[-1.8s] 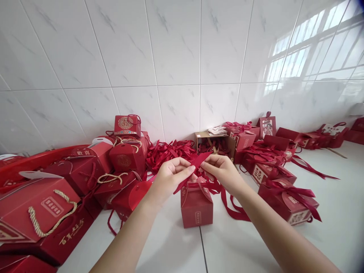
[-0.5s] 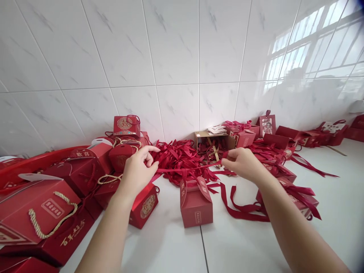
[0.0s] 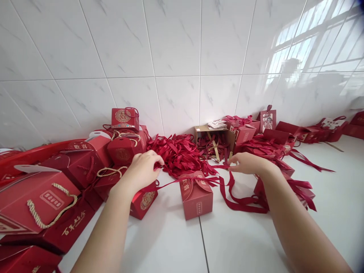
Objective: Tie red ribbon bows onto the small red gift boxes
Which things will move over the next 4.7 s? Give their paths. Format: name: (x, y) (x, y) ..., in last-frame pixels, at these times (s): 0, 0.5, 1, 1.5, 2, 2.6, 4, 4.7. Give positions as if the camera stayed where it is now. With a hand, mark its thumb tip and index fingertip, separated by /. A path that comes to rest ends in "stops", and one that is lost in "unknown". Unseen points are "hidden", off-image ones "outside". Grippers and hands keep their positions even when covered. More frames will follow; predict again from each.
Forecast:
pinkish-red gift box with cream label: (196, 197) (198, 197) (198, 196) (199, 197) (198, 197) (201, 205) (202, 204) (201, 209)
red satin ribbon: (192, 177) (196, 180) (196, 180) (196, 179) (197, 182) (199, 169) (190, 176) (193, 177)
left hand: (161, 171)/(164, 168) (192, 188)/(179, 178) (190, 188)/(177, 184) (195, 185)/(182, 184) (191, 191)/(174, 188) (204, 181)/(192, 169) (182, 173)/(182, 172) (202, 160)/(197, 172)
right hand: (231, 171)/(230, 171) (206, 190)/(215, 185) (209, 179)/(222, 180) (209, 179)/(221, 180) (217, 185)/(227, 180) (206, 164)/(210, 172) (197, 174)/(200, 180) (192, 182)/(190, 186)

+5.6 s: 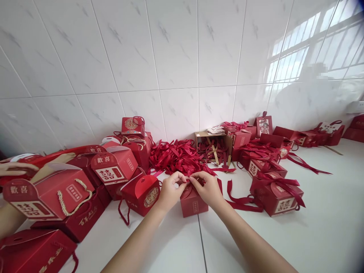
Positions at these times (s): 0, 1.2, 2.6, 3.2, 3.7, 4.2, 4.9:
pinkish-red gift box with cream label: (193, 199) (189, 202) (190, 217) stops
red satin ribbon: (188, 180) (189, 180) (196, 197) (194, 196) stops
left hand: (188, 182)/(185, 183) (188, 184)/(187, 184) (188, 195)/(190, 197) (182, 191)/(185, 192) (183, 196)/(184, 196) (186, 192)/(183, 198) (194, 189)/(182, 196)
right hand: (191, 178)/(190, 179) (189, 179)/(189, 186) (188, 188)/(193, 189) (202, 192)/(189, 201) (202, 194)/(189, 206) (201, 194)/(190, 205) (197, 189)/(205, 184)

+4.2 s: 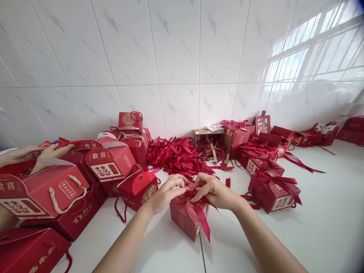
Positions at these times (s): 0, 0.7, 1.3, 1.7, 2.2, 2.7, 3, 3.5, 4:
left hand: (185, 190)/(182, 196) (193, 187)/(181, 194) (193, 190)/(189, 195) (193, 186)/(190, 189) (194, 188)/(183, 194) (195, 190)/(186, 194) (195, 189)/(185, 193) (196, 190)/(188, 194) (196, 192)/(187, 196)
right hand: (200, 192)/(189, 203) (196, 187)/(204, 182) (199, 182)/(208, 179) (197, 181)/(201, 187) (198, 178)/(208, 188) (201, 174)/(209, 185) (202, 183)/(203, 182) (200, 182)/(197, 175) (201, 183)/(200, 178)

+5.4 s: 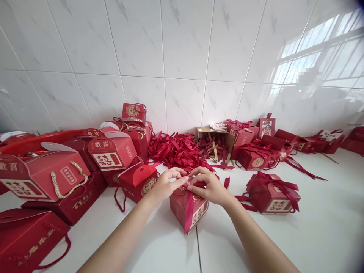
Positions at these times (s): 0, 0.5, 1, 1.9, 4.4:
pinkish-red gift box with cream label: (189, 207) (189, 203) (191, 195) (272, 142) (272, 142)
red satin ribbon: (189, 190) (192, 186) (191, 180) (273, 131) (273, 131)
shiny red gift box with red cord handles: (138, 182) (138, 182) (138, 182) (138, 182) (149, 179)
red satin ribbon: hidden hidden hidden (192, 179) (246, 149)
left hand: (189, 178)/(184, 187) (179, 166)/(183, 172) (178, 174)/(175, 176) (186, 185)/(185, 178) (148, 171)/(142, 175)
right hand: (188, 188)/(188, 189) (211, 214)/(196, 172) (208, 206)/(196, 170) (195, 186)/(193, 180) (249, 123)/(250, 119)

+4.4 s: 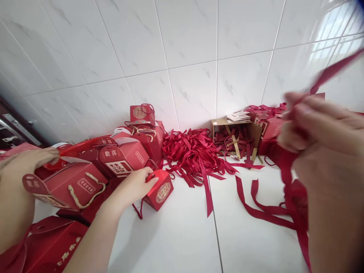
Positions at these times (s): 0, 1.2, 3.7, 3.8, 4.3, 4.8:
shiny red gift box with red cord handles: (158, 190) (175, 200) (187, 208) (190, 210) (199, 221) (201, 216)
red satin ribbon: (290, 155) (190, 187) (224, 193) (206, 207) (201, 217) (208, 213)
left hand: (158, 178)/(153, 182) (161, 186)/(165, 179) (178, 187)/(174, 181) (180, 188)/(177, 183) (187, 210)/(185, 199) (181, 192)/(178, 203)
right hand: (296, 111)/(298, 103) (193, 185)/(191, 182) (239, 162)/(235, 164) (201, 183)/(210, 195) (186, 196)/(192, 204) (189, 187)/(187, 192)

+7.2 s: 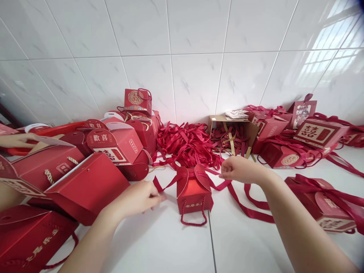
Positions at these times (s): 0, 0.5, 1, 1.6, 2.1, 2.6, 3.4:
red satin ribbon: (193, 174) (191, 170) (195, 169) (207, 169) (211, 168) (222, 171) (208, 156)
left hand: (167, 197)/(154, 211) (168, 186)/(170, 163) (132, 142)/(145, 145) (169, 109)/(171, 117) (163, 107)/(162, 104) (187, 119)/(189, 115) (206, 136)/(202, 127)
right hand: (222, 177)/(224, 180) (212, 188)/(210, 155) (240, 126)/(227, 132) (263, 117)/(258, 120) (284, 109)/(274, 115) (265, 116)/(265, 121) (227, 149)/(212, 149)

